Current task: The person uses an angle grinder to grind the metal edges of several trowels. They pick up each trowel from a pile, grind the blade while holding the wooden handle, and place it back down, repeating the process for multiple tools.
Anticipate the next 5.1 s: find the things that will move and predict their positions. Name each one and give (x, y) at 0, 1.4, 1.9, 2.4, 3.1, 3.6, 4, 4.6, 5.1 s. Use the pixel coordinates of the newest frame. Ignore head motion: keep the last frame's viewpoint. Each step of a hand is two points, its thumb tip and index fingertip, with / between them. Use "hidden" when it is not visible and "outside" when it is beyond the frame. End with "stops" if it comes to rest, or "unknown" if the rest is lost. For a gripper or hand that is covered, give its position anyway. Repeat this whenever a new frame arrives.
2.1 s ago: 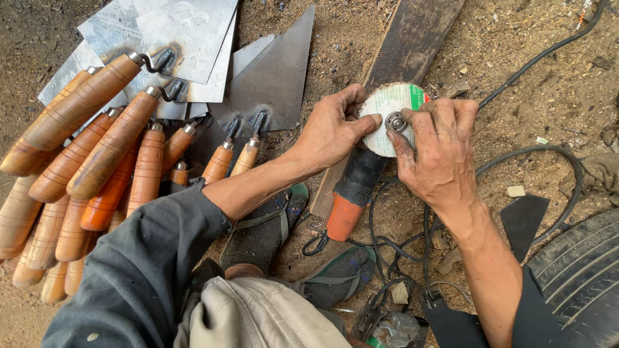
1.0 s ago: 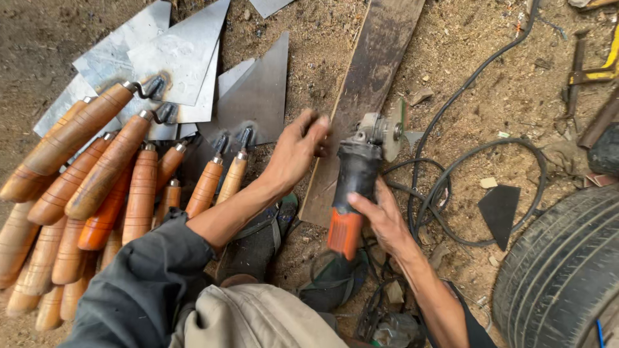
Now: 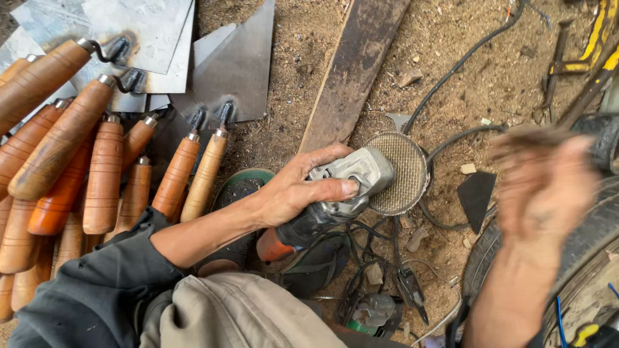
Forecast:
orange and black angle grinder: (337, 198) (326, 207) (323, 207) (326, 215) (336, 275) (331, 261) (343, 250) (446, 174) (469, 191)
dark pointed metal sheet: (476, 196) (503, 138) (483, 142) (504, 183) stops
left hand: (348, 191)/(363, 173) (343, 167)/(362, 159) (343, 169)/(361, 160) (342, 168)/(361, 164) (351, 232)/(373, 233) (328, 207)/(363, 195) (341, 215)/(355, 214) (435, 141)/(435, 103) (401, 261)/(421, 255)
right hand: (549, 150)/(516, 154) (480, 164)/(504, 143) (457, 172)/(479, 143) (556, 180)/(567, 160) (459, 295)/(427, 275) (407, 252)/(403, 200) (397, 233)/(414, 193) (408, 230)/(405, 174) (485, 225)/(440, 178)

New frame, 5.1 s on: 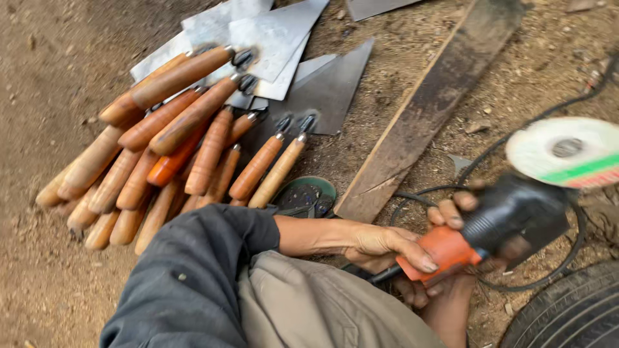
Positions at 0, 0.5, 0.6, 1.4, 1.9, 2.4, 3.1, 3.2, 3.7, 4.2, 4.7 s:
orange and black angle grinder: (508, 213) (452, 194) (452, 198) (439, 200) (465, 189) (459, 193) (543, 249) (545, 250) (542, 253) (458, 218) (433, 208)
trowel with pale wooden handle: (303, 136) (303, 136) (303, 136) (310, 123) (416, 128) (412, 129) (496, 45) (504, 36) (471, 89) (429, 164) (428, 160)
weathered wooden plank: (432, 104) (432, 104) (432, 104) (432, 104) (432, 104) (432, 104) (453, 129) (454, 130) (422, 151) (417, 130) (417, 130)
left hand: (434, 265)/(450, 274) (395, 274)/(415, 227) (383, 270)/(405, 232) (296, 151)/(299, 128) (391, 173)/(383, 138) (373, 177)/(373, 153) unknown
right hand: (521, 247)/(480, 197) (445, 195)/(442, 183) (442, 196)/(440, 186) (417, 207)/(425, 199) (433, 197)/(457, 184) (430, 200)/(457, 191) (519, 242)/(534, 238) (522, 244)/(537, 240) (518, 249)/(529, 245) (430, 224)/(457, 215) (412, 217)/(446, 213)

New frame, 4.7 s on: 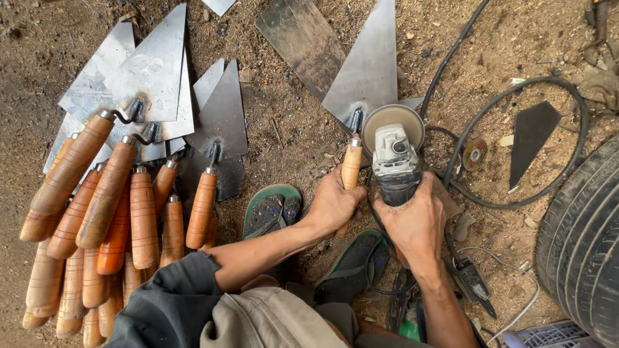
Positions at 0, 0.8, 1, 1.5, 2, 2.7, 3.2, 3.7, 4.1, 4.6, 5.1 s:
orange and black angle grinder: (397, 179) (396, 171) (393, 176) (397, 161) (399, 161) (404, 157) (411, 152) (402, 145) (395, 142) (400, 143) (403, 137)
trowel with pale wooden handle: (356, 140) (360, 140) (359, 139) (359, 142) (358, 143) (360, 143) (359, 141) (357, 113) stops
left hand: (364, 191)/(361, 178) (369, 190)/(366, 175) (368, 192)/(367, 176) (366, 193)/(365, 172) (363, 194)/(361, 178) (363, 197)/(358, 185) (363, 196)/(360, 181) (368, 169)/(364, 158) stops
right hand: (378, 197)/(413, 178) (377, 187)/(415, 169) (376, 196)/(415, 176) (379, 182)/(420, 161) (383, 181)/(422, 158) (389, 179)/(426, 154) (397, 172)/(430, 145) (383, 167)/(421, 143) (381, 164)/(413, 141) (382, 171)/(417, 146) (385, 162)/(417, 138)

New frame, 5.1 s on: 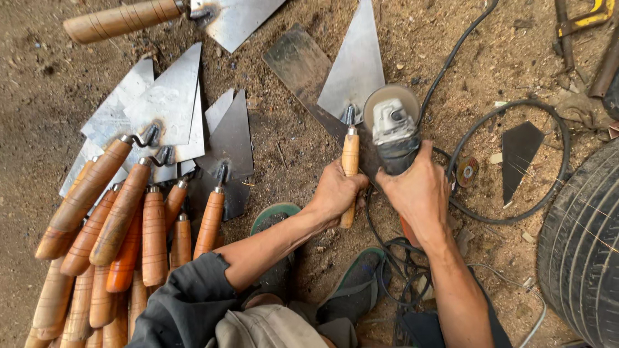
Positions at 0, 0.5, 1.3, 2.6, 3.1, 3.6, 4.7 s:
orange and black angle grinder: (398, 152) (398, 147) (400, 155) (405, 165) (403, 165) (402, 157) (397, 143)
trowel with pale wooden handle: (352, 130) (354, 133) (356, 134) (359, 106) stops
left hand: (367, 182)/(363, 171) (367, 184)/(362, 173) (368, 186)/(363, 176) (342, 64)/(339, 54) (339, 65)/(340, 58) (339, 68)/(344, 57) (337, 64)/(337, 58)
right hand: (382, 175)/(411, 153) (383, 170)/(414, 147) (386, 176)/(417, 151) (389, 182)/(419, 160) (389, 183)/(423, 157) (387, 173)/(422, 145) (381, 158)/(413, 134)

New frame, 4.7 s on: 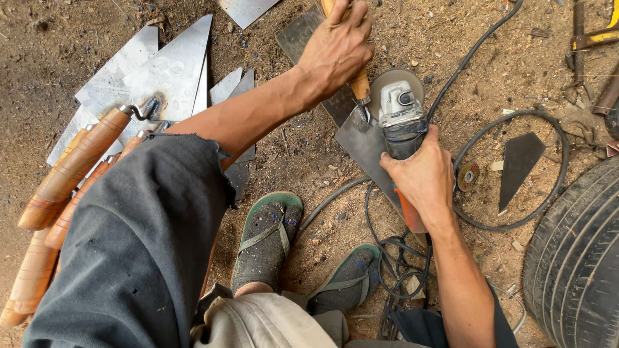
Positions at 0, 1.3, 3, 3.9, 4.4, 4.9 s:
orange and black angle grinder: (404, 141) (407, 150) (442, 165) (430, 164) (438, 170) (398, 175)
trowel with pale wooden handle: (364, 102) (363, 101) hidden (43, 51) stops
trowel with brown wooden handle: (126, 109) (126, 109) (126, 109) outside (354, 134) (360, 139)
right hand: (387, 154)/(420, 133) (390, 165)/(431, 140) (414, 177)/(431, 159) (404, 181)/(418, 165) (408, 183)/(425, 166) (382, 189)/(415, 173)

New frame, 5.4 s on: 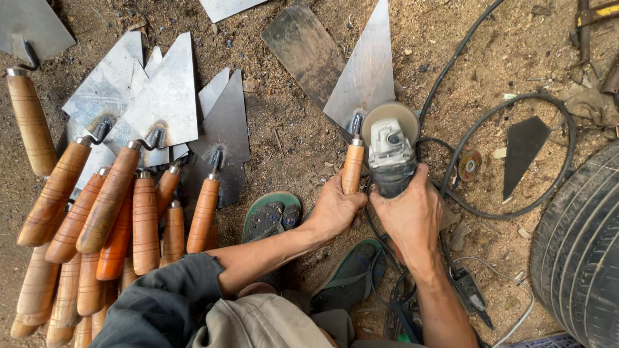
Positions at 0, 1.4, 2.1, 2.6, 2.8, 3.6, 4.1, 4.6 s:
orange and black angle grinder: (393, 174) (402, 155) (404, 157) (395, 163) (396, 161) (387, 176) (392, 174) (427, 173)
trowel with brown wooden handle: (358, 142) (361, 144) (356, 139) (352, 139) (352, 137) (350, 140) (349, 140) (344, 137)
left hand: (365, 196)/(361, 173) (360, 202)/(354, 169) (361, 198)/(354, 171) (361, 196)/(355, 171) (361, 195)/(354, 171) (361, 195)/(355, 172) (361, 196)/(355, 173) (330, 181)/(320, 156)
right hand: (374, 188)/(412, 170) (387, 173)/(421, 145) (382, 175)/(414, 156) (378, 180)/(413, 158) (378, 182)/(410, 164) (376, 191)/(407, 169) (376, 192)/(407, 170) (402, 186)/(435, 169)

